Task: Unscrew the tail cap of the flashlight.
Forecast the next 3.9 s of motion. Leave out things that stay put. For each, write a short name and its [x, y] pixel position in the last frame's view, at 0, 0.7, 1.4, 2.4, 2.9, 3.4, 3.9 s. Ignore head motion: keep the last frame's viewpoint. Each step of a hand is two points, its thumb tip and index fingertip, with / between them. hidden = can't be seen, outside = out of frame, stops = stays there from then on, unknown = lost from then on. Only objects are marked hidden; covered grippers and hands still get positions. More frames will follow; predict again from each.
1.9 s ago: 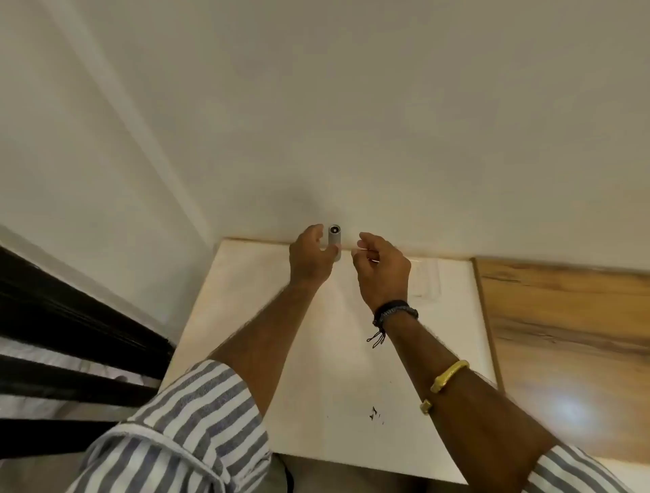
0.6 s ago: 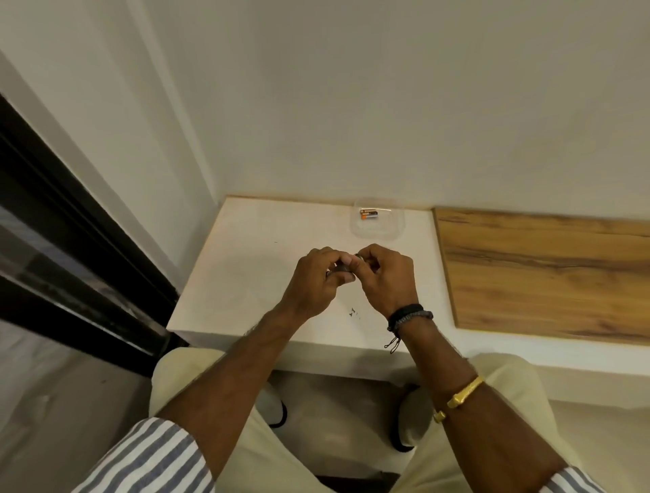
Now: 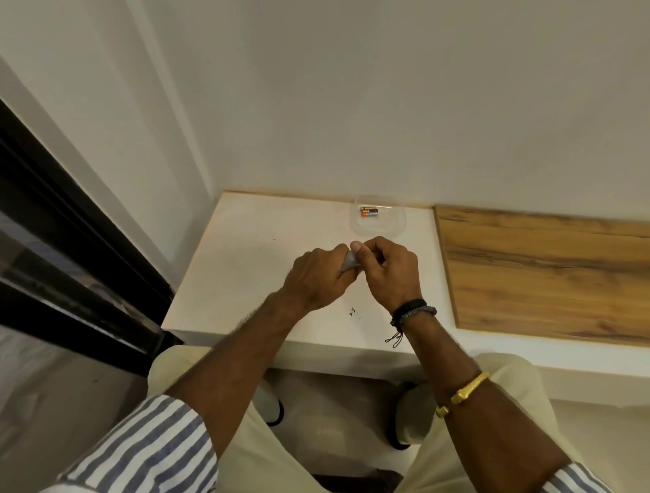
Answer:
silver flashlight body: [348, 262] [335, 262] [337, 264] [337, 268] [338, 271] [340, 271] [337, 263]
silver flashlight tail cap: hidden [342, 254] hidden hidden [350, 262] [352, 262] [364, 250]
left hand: [356, 262]/[342, 259] [347, 267]/[343, 264] [348, 270]/[349, 263] [348, 274]/[345, 268] [350, 279]/[344, 273] [353, 279]/[348, 275] [349, 271]/[342, 271]
right hand: [356, 242]/[359, 256] [343, 248]/[348, 242] [344, 248]/[346, 251] [344, 254]/[348, 252] [347, 265]/[346, 255] [351, 266]/[350, 258] [353, 259]/[363, 246]

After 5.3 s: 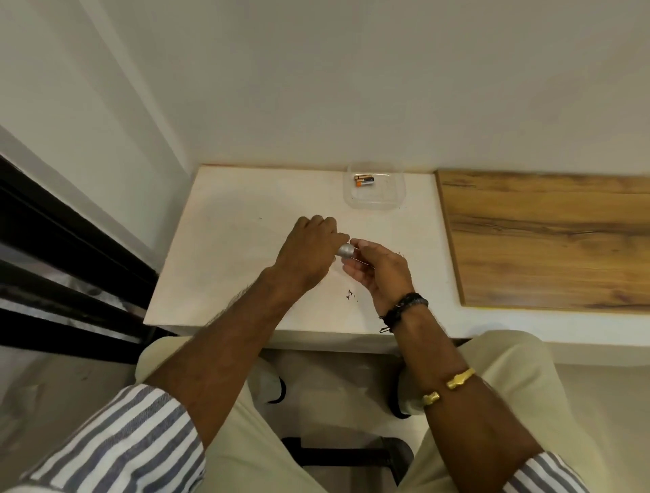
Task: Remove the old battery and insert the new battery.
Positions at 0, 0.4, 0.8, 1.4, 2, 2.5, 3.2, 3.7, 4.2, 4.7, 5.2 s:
silver flashlight body: [342, 249] [336, 241] [313, 234] [316, 241] stops
black battery holder: hidden [350, 249] [353, 241] [352, 249] [347, 259] [338, 268] [340, 285] [340, 282] [340, 277] [341, 269] [346, 264]
copper-coloured battery: hidden hidden hidden hidden [347, 259] [341, 268] [342, 285] [344, 284] [345, 275] [386, 256] [379, 252]
left hand: [332, 248]/[347, 233] [321, 236]/[337, 228] [323, 247]/[314, 236] [327, 254]/[315, 241] [342, 266]/[340, 251] [333, 262]/[336, 250] [338, 276]/[341, 267] [341, 275]/[341, 267] [338, 271]/[339, 263] [342, 272]/[339, 256] [343, 269]/[348, 253]
right hand: [361, 248]/[351, 243] [355, 253]/[355, 244] [362, 247]/[364, 241] [359, 259]/[364, 251] [353, 275]/[356, 267] [352, 282]/[349, 269] [345, 292]/[345, 280] [346, 289]/[345, 271] [347, 280]/[348, 276] [389, 262]/[389, 255] [380, 256]/[383, 251]

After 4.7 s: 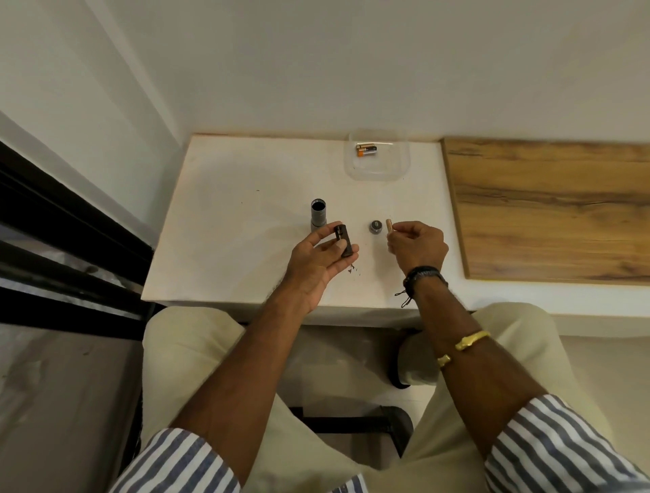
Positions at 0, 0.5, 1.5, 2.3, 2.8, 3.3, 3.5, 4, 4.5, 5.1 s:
black battery holder: [343, 241] [349, 236] [348, 245] [348, 258] [345, 255] [341, 255] [343, 255] [341, 254] [347, 250] [351, 248]
copper-coloured battery: [390, 228] [381, 222] [375, 225] stops
copper-coloured battery: hidden [344, 232] [347, 247] [345, 254] [344, 259] [340, 258] [340, 257] [342, 256] [350, 257] hidden
left hand: [345, 244]/[342, 228] [346, 241]/[350, 224] [343, 241]/[348, 226] [350, 253]/[349, 239] [346, 252]/[344, 240] [344, 250]/[342, 240] [345, 251]/[343, 240] [343, 252]/[340, 237] [350, 256]/[352, 236] [349, 255]/[353, 231]
right hand: [392, 235]/[392, 227] [383, 228]/[387, 224] [354, 251]/[353, 234] [346, 261]/[344, 244] [346, 258]/[342, 247] [344, 258]/[344, 244] [347, 257]/[345, 243] [346, 257]/[346, 240] [356, 244]/[352, 238] [357, 246]/[352, 238]

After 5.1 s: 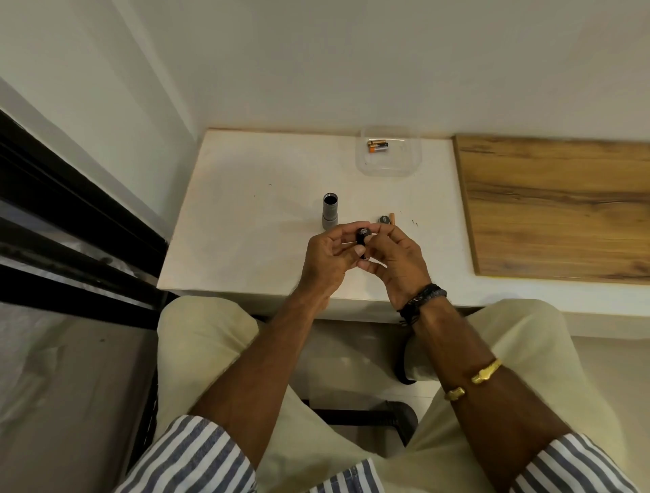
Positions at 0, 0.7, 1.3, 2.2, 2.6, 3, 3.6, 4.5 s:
black battery holder: [363, 242] [358, 236] [352, 233] [355, 238] [358, 236] [358, 236] [362, 244] [366, 246]
copper-coloured battery: hidden hidden [379, 237] [389, 218] stops
copper-coloured battery: hidden hidden [354, 234] [356, 235] [358, 236] [358, 236] [365, 245] [373, 248]
left hand: [361, 249]/[365, 226] [359, 243]/[360, 221] [350, 233]/[351, 218] [354, 243]/[355, 221] [356, 242]/[358, 219] [356, 240]/[358, 218] [361, 247]/[363, 224] [365, 247]/[368, 225]
right hand: [369, 240]/[363, 232] [374, 242]/[365, 227] [385, 236]/[392, 224] [389, 215]/[393, 212] [397, 226]/[400, 213] [386, 229]/[382, 220] [368, 236]/[363, 229] [379, 241]/[370, 225]

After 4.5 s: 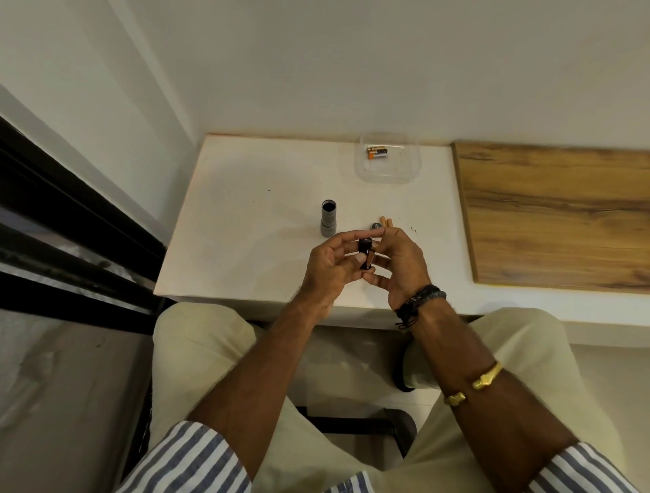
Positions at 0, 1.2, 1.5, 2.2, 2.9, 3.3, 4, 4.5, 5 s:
black battery holder: [365, 253] [355, 240] [355, 241] [361, 226] [364, 225] [362, 225] [365, 250] [362, 251] [355, 249]
copper-coloured battery: [371, 256] [401, 219] [397, 225] stops
orange and silver battery: [377, 156] [377, 156] [377, 156] [377, 156] [376, 154] [386, 181] [383, 241] [370, 246] [355, 247]
left hand: [364, 254]/[366, 233] [356, 247]/[351, 228] [353, 246]/[354, 231] [359, 228]/[358, 215] [360, 228]/[361, 215] [359, 229]/[359, 215] [361, 255]/[361, 234] [360, 257]/[358, 233] [354, 248]/[355, 234]
right hand: [377, 248]/[368, 233] [398, 223]/[402, 217] [395, 226]/[399, 220] [386, 150]/[382, 147] [380, 155]/[372, 154] [390, 180]/[386, 169] [385, 238]/[387, 226] [372, 245]/[373, 232] [368, 250]/[364, 242]

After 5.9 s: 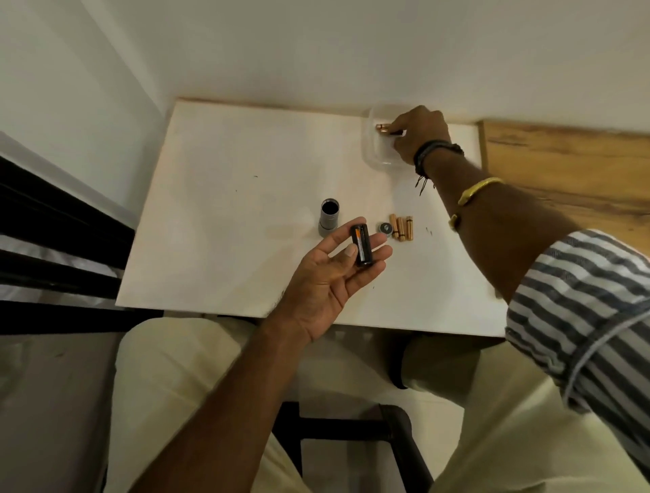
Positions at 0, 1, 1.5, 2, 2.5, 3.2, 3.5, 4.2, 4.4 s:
black battery holder: [362, 245] [355, 244] [358, 265] [355, 263] [359, 268] [359, 256] [356, 247] [348, 244] [349, 245]
black and copper battery: [391, 132] [391, 181] [374, 262] [359, 265] [360, 266] [360, 257] [358, 248] [352, 244] [354, 244]
gold-coloured battery: [384, 127] [384, 127] [384, 127] [384, 127] [384, 127] [384, 127] [384, 126] [391, 150] [402, 182]
left hand: [357, 247]/[365, 224] [353, 245]/[358, 229] [351, 260]/[360, 247] [349, 260]/[357, 246] [359, 267]/[363, 250] [352, 255]/[360, 243] [349, 245]/[357, 231] stops
right hand: [396, 138]/[389, 128] [396, 183]/[395, 166] [386, 261]/[388, 249] [373, 277]/[371, 269] [369, 279]/[369, 268] [399, 129]/[397, 121] [396, 138]/[387, 128] [394, 158]/[391, 147] [405, 191]/[407, 168]

